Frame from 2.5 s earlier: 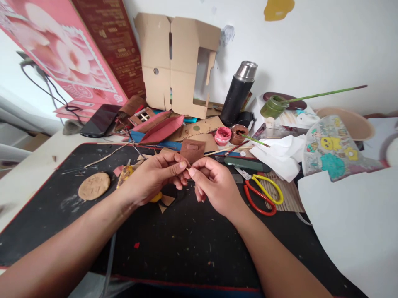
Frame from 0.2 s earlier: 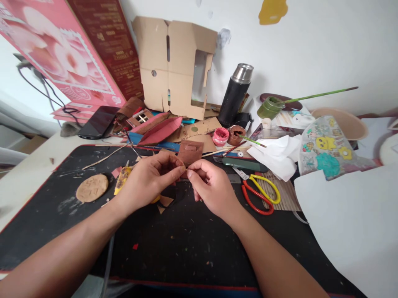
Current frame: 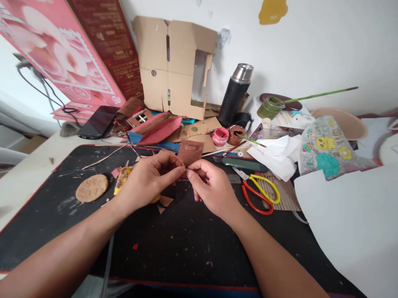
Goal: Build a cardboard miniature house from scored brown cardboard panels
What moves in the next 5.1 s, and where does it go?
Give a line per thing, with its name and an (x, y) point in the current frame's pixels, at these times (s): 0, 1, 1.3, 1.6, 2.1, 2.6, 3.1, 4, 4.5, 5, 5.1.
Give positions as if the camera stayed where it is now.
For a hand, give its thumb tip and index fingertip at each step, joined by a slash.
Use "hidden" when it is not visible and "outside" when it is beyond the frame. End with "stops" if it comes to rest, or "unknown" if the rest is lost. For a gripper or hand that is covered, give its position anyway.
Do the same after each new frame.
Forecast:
scissors with red and yellow handles: (254, 186) (254, 186) (254, 186) (254, 186) (254, 186) (254, 186) (254, 186) (253, 188) (255, 191) (298, 223) (249, 224)
small thin wooden stick: (186, 169) (187, 169) (186, 170) (186, 170) (187, 171) (188, 171) (186, 171) (179, 164) (179, 168) (172, 158) (173, 157)
left hand: (187, 168)/(182, 170) (188, 168)/(183, 170) (187, 168)/(182, 170) (188, 169)/(183, 170) (189, 170)/(183, 172) (187, 171)/(182, 173) (187, 171)/(180, 173) (181, 162)/(173, 166) (182, 165)/(172, 171) (177, 157)/(167, 163) (175, 155)/(167, 162)
right hand: (188, 172)/(187, 176) (187, 173)/(187, 176) (187, 173)/(187, 177) (187, 173)/(187, 176) (188, 175)/(191, 179) (188, 175)/(191, 179) (186, 174)/(188, 177) (254, 193)/(251, 180) (252, 192)/(253, 185) (317, 226)/(254, 196) (267, 223)/(226, 199)

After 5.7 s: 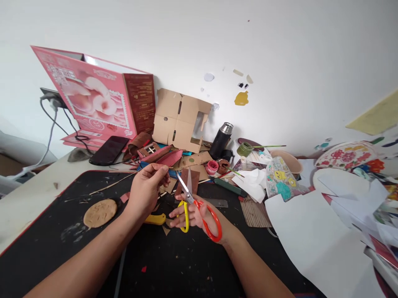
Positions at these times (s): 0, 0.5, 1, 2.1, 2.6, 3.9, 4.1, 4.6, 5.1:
scissors with red and yellow handles: (194, 207) (186, 204) (184, 205) (185, 206) (185, 206) (185, 207) (194, 202) (227, 211) (229, 213)
small thin wooden stick: (172, 169) (175, 171) (178, 174) (181, 177) (182, 177) (183, 179) (183, 180) (186, 182) (190, 189)
left hand: (169, 167)/(165, 172) (173, 171)/(169, 175) (178, 176)/(172, 179) (180, 178)/(176, 181) (181, 179)/(176, 181) (184, 181)/(179, 184) (183, 180)/(179, 183) (189, 181)/(181, 186) (195, 186)/(186, 190)
right hand: (202, 203)/(176, 200) (177, 196)/(173, 199) (171, 198)/(176, 203) (176, 197)/(177, 204) (177, 197)/(178, 204) (172, 198)/(179, 205) (186, 195)/(188, 200) (223, 218)/(227, 208) (228, 214)/(225, 209)

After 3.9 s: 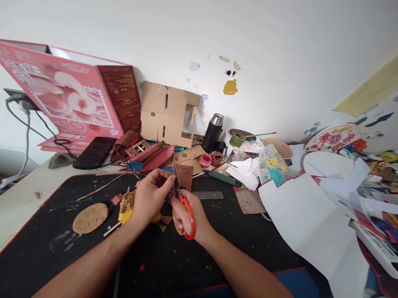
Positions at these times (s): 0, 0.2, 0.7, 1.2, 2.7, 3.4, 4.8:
brown cardboard panel with slot: (183, 179) (183, 179) (183, 179) (183, 179) (183, 179) (183, 179) (185, 169)
scissors with red and yellow handles: (182, 202) (190, 196) (224, 201) (225, 203) (230, 208) stops
small thin wooden stick: (175, 175) (175, 176) (178, 178) (183, 184) (192, 194) (188, 201) (220, 184)
left hand: (176, 177)/(171, 181) (175, 176)/(171, 179) (181, 177)/(173, 182) (187, 181)/(179, 186) (195, 196)/(191, 196) (193, 200)/(188, 202) (203, 184)/(199, 186)
right hand: (165, 195)/(173, 201) (178, 190)/(182, 195) (219, 209)/(223, 199) (223, 204)/(220, 200) (192, 192)/(192, 197) (186, 205)/(189, 207) (219, 185)/(217, 190)

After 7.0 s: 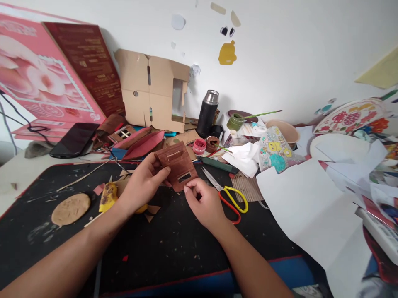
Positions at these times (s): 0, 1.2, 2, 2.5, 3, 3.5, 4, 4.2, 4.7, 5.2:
brown cardboard panel with slot: (177, 166) (183, 172) (177, 166) (177, 168) (178, 168) (178, 170) (175, 167) (174, 165) (175, 168) (176, 169)
small thin wooden stick: (185, 184) (177, 189) (182, 212) (181, 214) (181, 209) (182, 203) (182, 198) (186, 179) stops
left hand: (174, 167)/(172, 158) (179, 176)/(177, 172) (175, 170)/(172, 163) (175, 172)/(173, 164) (174, 172)/(173, 163) (174, 174)/(174, 164) (172, 170)/(171, 160) (172, 169)/(171, 158) (174, 169)/(172, 161) (175, 171)/(174, 161)
right hand: (186, 188)/(186, 191) (177, 192)/(177, 196) (183, 209)/(183, 210) (183, 214)/(185, 213) (185, 213)/(187, 212) (187, 212)/(189, 211) (184, 202)/(184, 203) (187, 182)/(189, 186) stops

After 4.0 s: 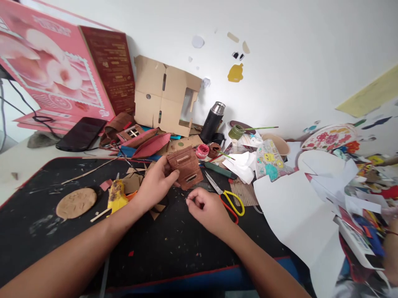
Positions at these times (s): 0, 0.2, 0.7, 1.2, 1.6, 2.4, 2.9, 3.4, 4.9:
small thin wooden stick: (187, 198) (192, 180) (191, 179) (191, 182) (191, 182) (201, 182) (201, 183) (199, 185) (194, 184)
left hand: (183, 171)/(181, 162) (183, 170)/(180, 160) (185, 170)/(181, 162) (185, 172)/(182, 163) (185, 172)/(182, 163) (177, 163)/(175, 159) (179, 164)/(177, 158) (185, 167)/(184, 163) (199, 180)/(195, 170)
right hand: (189, 201)/(189, 203) (193, 183)/(195, 187) (195, 181)/(195, 184) (195, 182)/(194, 184) (194, 184)/(194, 186) (199, 184)/(201, 187) (200, 182)/(201, 185) (198, 184)/(200, 186) (198, 185)/(197, 188)

